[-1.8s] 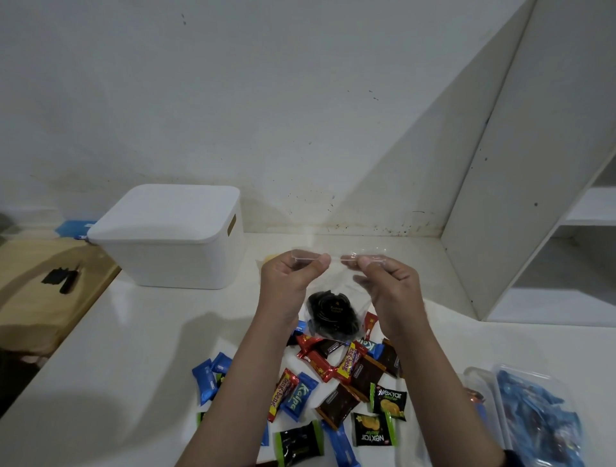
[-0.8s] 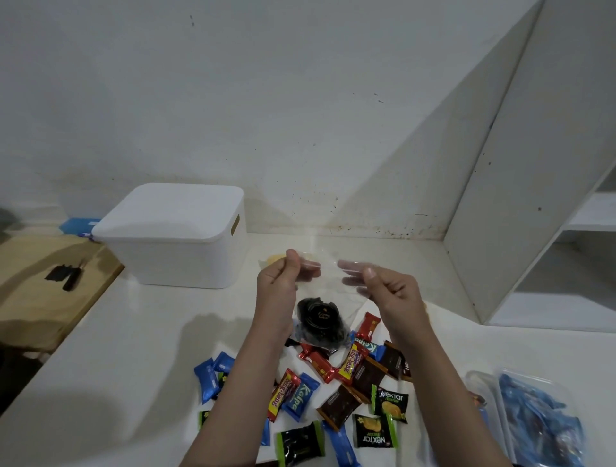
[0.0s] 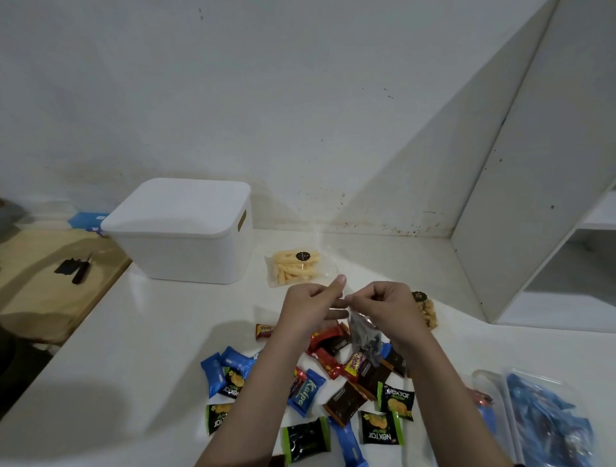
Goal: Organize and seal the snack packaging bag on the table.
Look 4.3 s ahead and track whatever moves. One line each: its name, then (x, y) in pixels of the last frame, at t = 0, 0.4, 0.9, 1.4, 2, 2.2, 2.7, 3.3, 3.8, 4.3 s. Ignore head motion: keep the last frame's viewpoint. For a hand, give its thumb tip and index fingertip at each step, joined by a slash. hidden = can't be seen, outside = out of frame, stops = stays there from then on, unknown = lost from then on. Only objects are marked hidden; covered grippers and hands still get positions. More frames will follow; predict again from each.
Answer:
clear zip bag of dark snacks: (364, 334) (335, 333) (336, 321) (347, 305) (352, 297) (362, 299) (373, 296) stops
clear zip bag of yellow stick snacks: (296, 267) (296, 267) (296, 267) (296, 267) (296, 267) (296, 267) (326, 195) (309, 204) (316, 178) (360, 282)
left hand: (345, 279)/(345, 295) (338, 293)/(343, 297) (338, 297)/(336, 289) (326, 308)/(308, 269) (350, 281)/(341, 280) (360, 280)/(350, 280) (327, 255)/(326, 254) (310, 269)/(285, 255) (291, 225)/(294, 224) (302, 215)/(312, 220)
right hand: (347, 297)/(350, 306) (342, 303)/(347, 309) (343, 294)/(348, 302) (355, 276)/(357, 281) (366, 278)/(375, 278) (375, 286)/(385, 277) (353, 271)/(354, 266) (327, 258)/(327, 263) (344, 234)/(344, 237) (377, 221)/(370, 223)

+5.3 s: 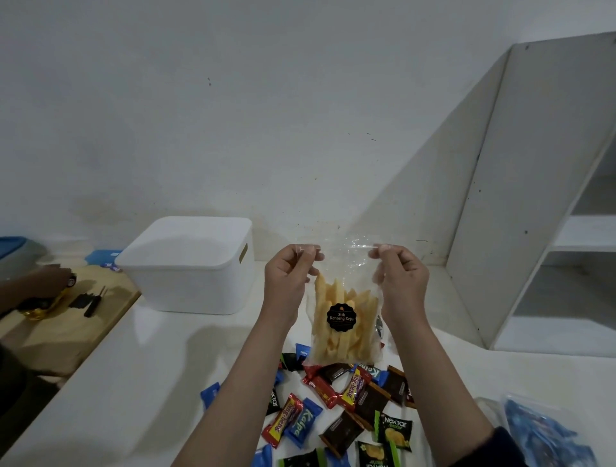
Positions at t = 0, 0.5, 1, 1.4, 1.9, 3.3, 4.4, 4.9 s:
clear zip bag of yellow stick snacks: (343, 311) (336, 314) (332, 311) (332, 314) stops
left hand: (311, 249)/(319, 250) (309, 250)/(318, 254) (324, 258)/(321, 253) (326, 259)/(325, 255) (323, 258)/(321, 258) (328, 259)/(324, 258) (310, 255)/(315, 255) (301, 260)/(300, 264)
right hand: (382, 248)/(374, 250) (362, 251)/(360, 258) (357, 257)/(354, 261) (345, 261)/(345, 261) (345, 262)/(343, 263) (337, 260)/(334, 263) (347, 255)/(346, 257) (355, 255)/(349, 255)

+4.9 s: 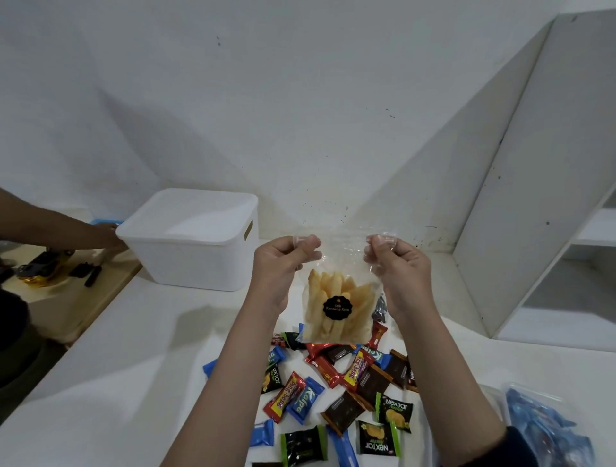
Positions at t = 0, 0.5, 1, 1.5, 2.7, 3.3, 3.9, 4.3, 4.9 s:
clear zip bag of yellow stick snacks: (340, 299) (326, 297) (311, 298) (318, 310) (330, 328) (319, 318) stops
left hand: (317, 240)/(315, 245) (294, 237)/(309, 242) (282, 238)/(299, 242) (301, 245)/(298, 253) (319, 279)/(311, 258) (331, 275)/(330, 258) (334, 270)/(334, 268) (330, 267)/(328, 268) (314, 260)/(319, 262)
right hand: (373, 238)/(367, 238) (369, 243)/(357, 245) (359, 257)/(354, 245) (334, 279)/(335, 281) (349, 284)/(345, 275) (341, 276)/(341, 280) (339, 274)/(340, 278) (338, 270)/(337, 273) (343, 269)/(344, 274)

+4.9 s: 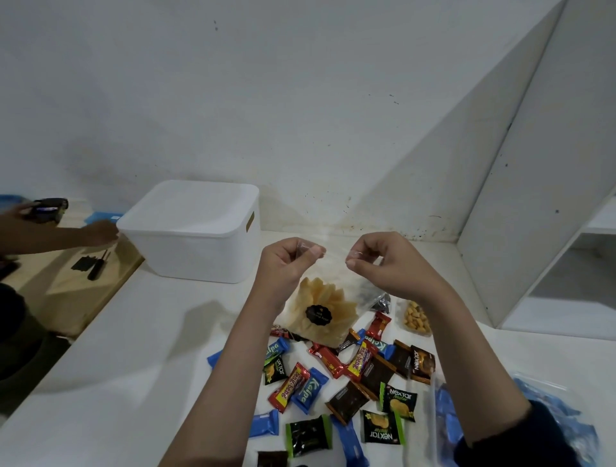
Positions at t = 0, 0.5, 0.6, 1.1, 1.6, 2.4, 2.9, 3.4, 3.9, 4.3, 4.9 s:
clear zip bag of yellow stick snacks: (321, 306) (326, 309) (325, 307) (325, 292) (325, 294) (315, 304) (337, 299) (329, 304) (327, 304) (332, 303) (320, 287)
left hand: (318, 250)/(323, 253) (335, 261)/(332, 255) (337, 260)/(334, 255) (335, 250)/(330, 246) (329, 247)/(325, 244) (301, 234)/(324, 250) (333, 259)/(328, 273) (337, 280)/(333, 272) (337, 281)/(333, 270) (322, 305)/(298, 265) (316, 270)/(299, 284)
right hand: (348, 260)/(348, 265) (343, 260)/(343, 265) (344, 258)/(341, 262) (352, 252)/(354, 256) (349, 250)/(358, 241) (361, 262)/(362, 249) (337, 283)/(341, 286) (345, 277)/(341, 280) (346, 274)/(343, 277) (352, 268)/(350, 272) (332, 293)/(343, 285)

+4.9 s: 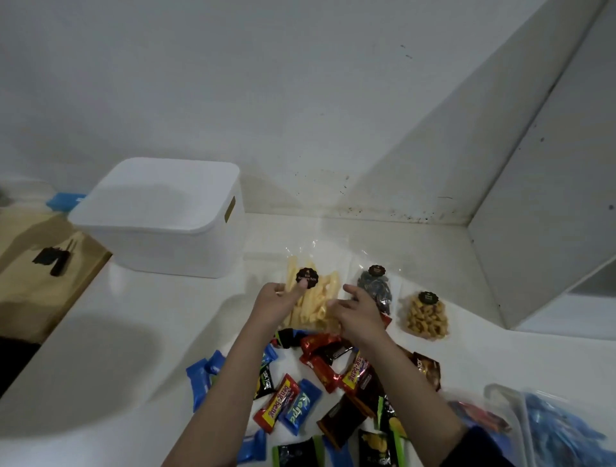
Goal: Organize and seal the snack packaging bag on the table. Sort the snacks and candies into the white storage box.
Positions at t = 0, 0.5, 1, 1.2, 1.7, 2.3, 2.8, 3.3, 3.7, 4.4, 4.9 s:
clear zip bag of yellow stick snacks: (313, 293) (312, 270) (304, 272) stops
white storage box lid: (158, 194) (158, 194) (158, 194) (158, 194) (161, 195) (169, 190) (164, 195) (127, 310) (118, 397) (114, 381) (114, 381)
left hand: (308, 275)/(289, 286) (308, 271)/(287, 266) (236, 249)/(221, 242) (174, 238)/(153, 231) (98, 211)/(71, 216) (88, 198)/(71, 188) (62, 225)/(51, 215) outside outside (143, 387)/(126, 364) (273, 308)/(262, 291)
right hand: (326, 302)/(340, 288) (322, 280)/(327, 274) (285, 257)/(295, 247) (248, 239)/(259, 232) (196, 214)/(206, 218) (206, 212)/(210, 211) (185, 225)/(197, 206) (134, 355)/(141, 330) (135, 466)/(161, 423) (195, 401)/(208, 377) (348, 333)/(357, 322)

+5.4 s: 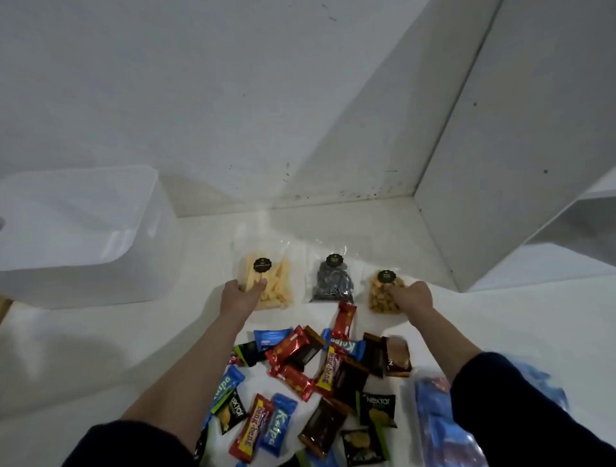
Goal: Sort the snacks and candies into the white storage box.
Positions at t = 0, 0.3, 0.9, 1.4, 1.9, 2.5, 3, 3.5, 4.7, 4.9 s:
clear zip bag of dark snacks: (333, 278) (333, 278) (328, 300) (288, 251) (149, 225) (171, 244) (172, 245) (120, 212) (92, 232) (107, 237)
clear zip bag of yellow stick snacks: (266, 276) (268, 274) (268, 276) (221, 221) (46, 173) (135, 227) (148, 234) (126, 226) (123, 207) (123, 207)
clear zip bag of golden nugget snacks: (385, 291) (378, 254) (333, 270) (311, 242) (166, 210) (183, 234) (184, 238) (126, 208) (66, 215) (85, 216)
left hand: (265, 276)/(247, 285) (267, 280)/(261, 285) (266, 284)/(248, 279) (212, 240)/(202, 219) (34, 199)/(36, 178) (112, 232)/(126, 224) (138, 216)/(143, 234) (122, 209)/(126, 224) (69, 199)/(87, 214) (89, 209)/(102, 216)
right hand: (383, 285)/(402, 294) (382, 253)/(385, 255) (332, 271)/(339, 268) (314, 247)/(326, 236) (164, 216)/(185, 204) (185, 244)/(194, 233) (185, 250)/(194, 238) (108, 216)/(159, 208) (69, 182)/(81, 200) (91, 190)/(91, 218)

